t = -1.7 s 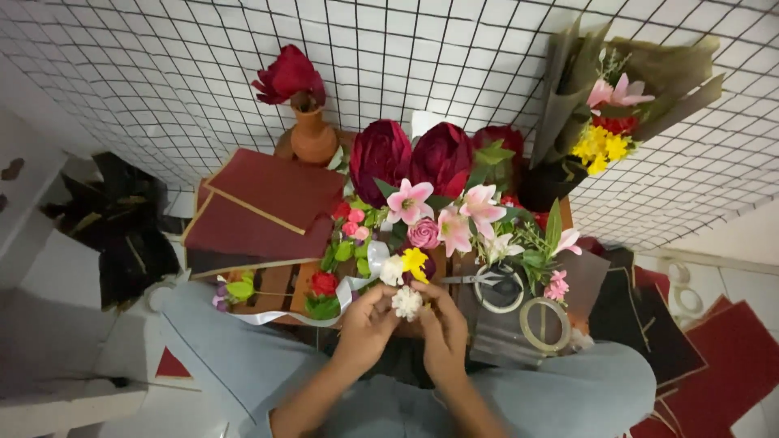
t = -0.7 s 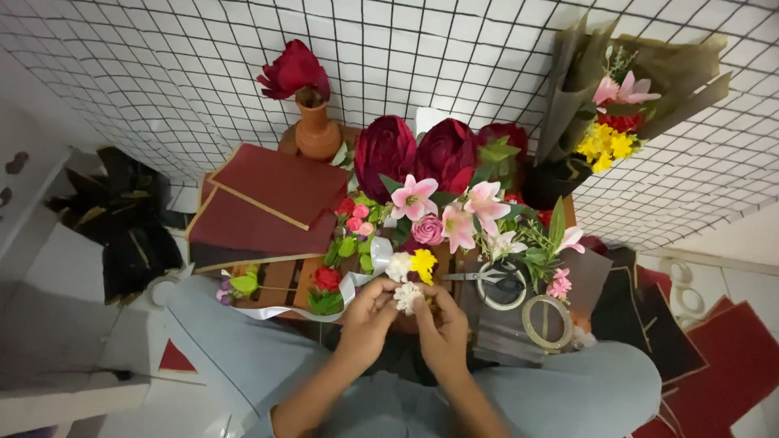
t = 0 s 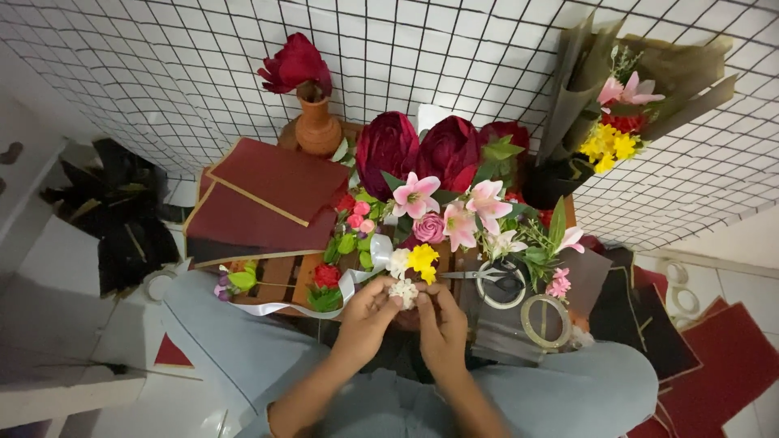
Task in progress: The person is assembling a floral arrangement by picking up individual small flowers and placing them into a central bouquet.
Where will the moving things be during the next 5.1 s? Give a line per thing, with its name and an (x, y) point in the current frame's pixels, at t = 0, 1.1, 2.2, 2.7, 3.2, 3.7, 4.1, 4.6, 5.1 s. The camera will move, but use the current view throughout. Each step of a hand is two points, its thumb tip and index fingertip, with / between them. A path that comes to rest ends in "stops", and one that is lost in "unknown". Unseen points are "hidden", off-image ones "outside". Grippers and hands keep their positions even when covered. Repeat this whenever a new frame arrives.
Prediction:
right hand: (421, 299)/(417, 292) (411, 301)/(414, 295) (426, 293)/(419, 304) (417, 296)/(412, 300) (408, 302)/(416, 297) (429, 296)/(414, 303) (418, 297)/(413, 299) (430, 292)/(417, 302) (404, 308)/(413, 294)

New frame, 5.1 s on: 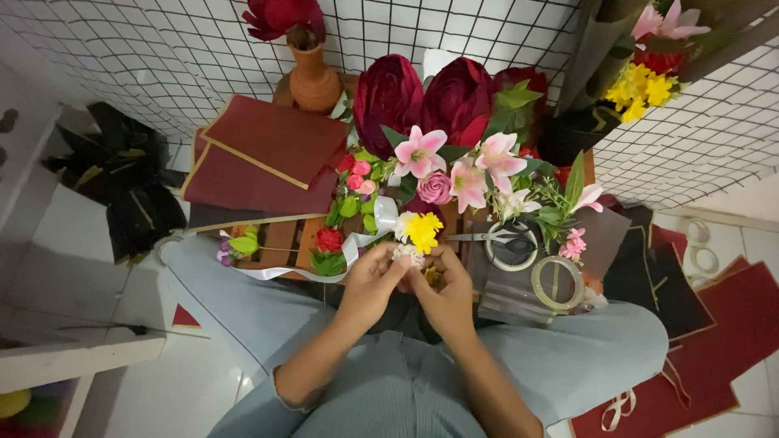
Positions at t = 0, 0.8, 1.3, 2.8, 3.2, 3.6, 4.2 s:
right hand: (410, 269)/(419, 255) (423, 260)/(418, 256) (425, 256)/(419, 255) (427, 260)/(422, 255) (418, 261)/(417, 254) (421, 260)/(420, 254) (430, 259)/(422, 250)

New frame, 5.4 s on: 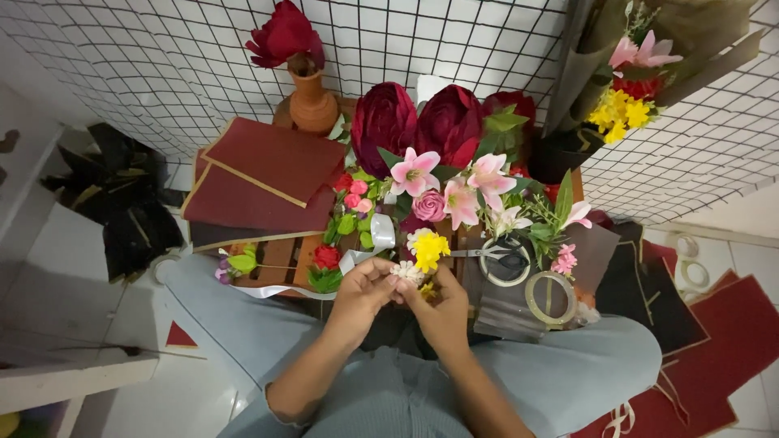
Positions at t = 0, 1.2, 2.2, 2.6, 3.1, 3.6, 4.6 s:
left hand: (396, 278)/(399, 270) (403, 282)/(402, 266) (399, 282)/(401, 267) (400, 286)/(404, 271) (402, 294)/(406, 272) (412, 283)/(407, 267) (403, 283)/(401, 267)
right hand: (401, 284)/(411, 272) (418, 277)/(415, 286) (407, 285)/(413, 272) (424, 278)/(419, 283) (424, 276)/(421, 285) (409, 284)/(416, 282) (420, 279)/(406, 286)

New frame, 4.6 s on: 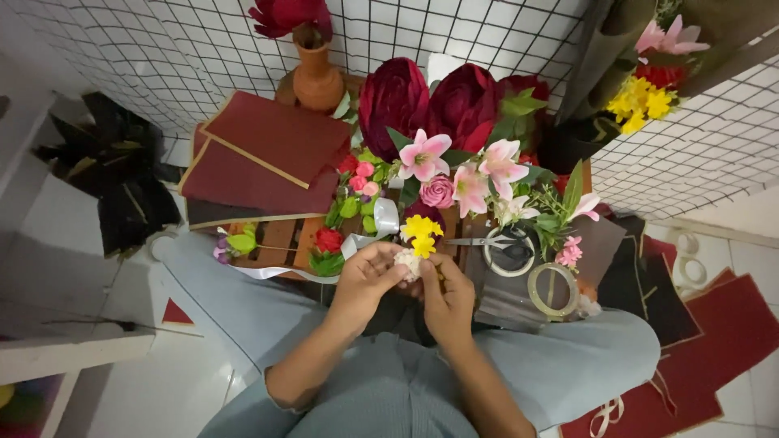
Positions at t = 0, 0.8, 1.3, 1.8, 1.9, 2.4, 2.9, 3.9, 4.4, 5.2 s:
left hand: (408, 266)/(405, 249) (398, 259)/(404, 247) (413, 265)/(408, 247) (407, 263)/(406, 246) (409, 263)/(408, 248) (406, 266)/(407, 250) (402, 267)/(406, 252) (403, 265)/(406, 253) (382, 247)/(387, 236) (410, 268)/(411, 265)
right hand: (425, 262)/(411, 270) (428, 260)/(416, 265) (413, 267)/(415, 265) (429, 261)/(417, 271) (413, 268)/(415, 266) (406, 269)/(415, 265) (429, 259)/(413, 273) (412, 269)/(415, 267) (433, 274)/(423, 247) (442, 264)/(436, 235)

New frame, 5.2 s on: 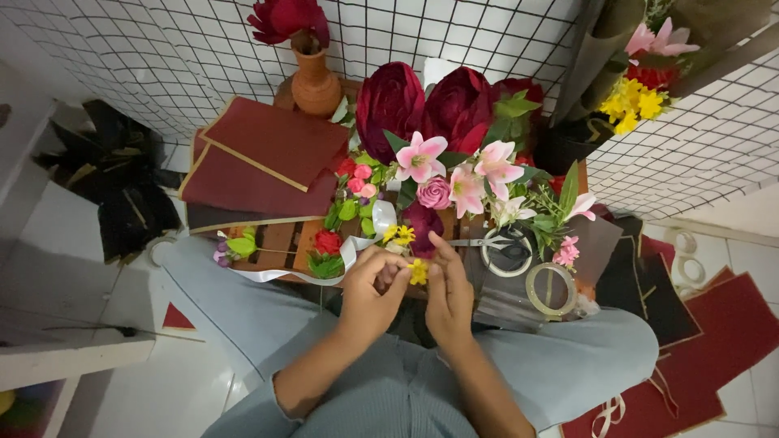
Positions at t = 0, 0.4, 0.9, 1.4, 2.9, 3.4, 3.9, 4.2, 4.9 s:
small bunch of yellow and white flowers: (405, 249) (406, 242) (407, 247) (411, 244) (406, 254) (401, 253) (406, 271) (391, 265) (397, 269)
left hand: (408, 270)/(409, 267) (403, 267)/(405, 263) (404, 262)/(406, 261) (407, 272)/(415, 274) (406, 267)/(408, 264) (397, 269)/(401, 267) (398, 275)/(408, 269) (385, 277)/(392, 260) (387, 281)/(395, 260)
right hand: (440, 266)/(435, 237) (410, 269)/(415, 261) (427, 261)/(414, 269) (432, 260)/(420, 265) (446, 254)/(426, 249) (425, 266)/(420, 270) (435, 263)/(425, 262) (437, 260)/(430, 263) (427, 266)/(425, 270)

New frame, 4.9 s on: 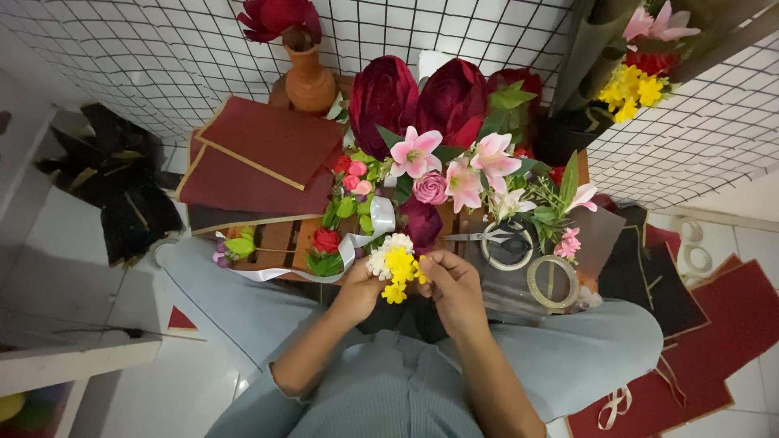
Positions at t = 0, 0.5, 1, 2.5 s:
small bunch of yellow and white flowers: (396, 265) (397, 262) (397, 259) (377, 246)
right hand: (425, 261)/(423, 266) (440, 245)/(419, 252) (440, 248)/(430, 255) (415, 263)/(406, 247)

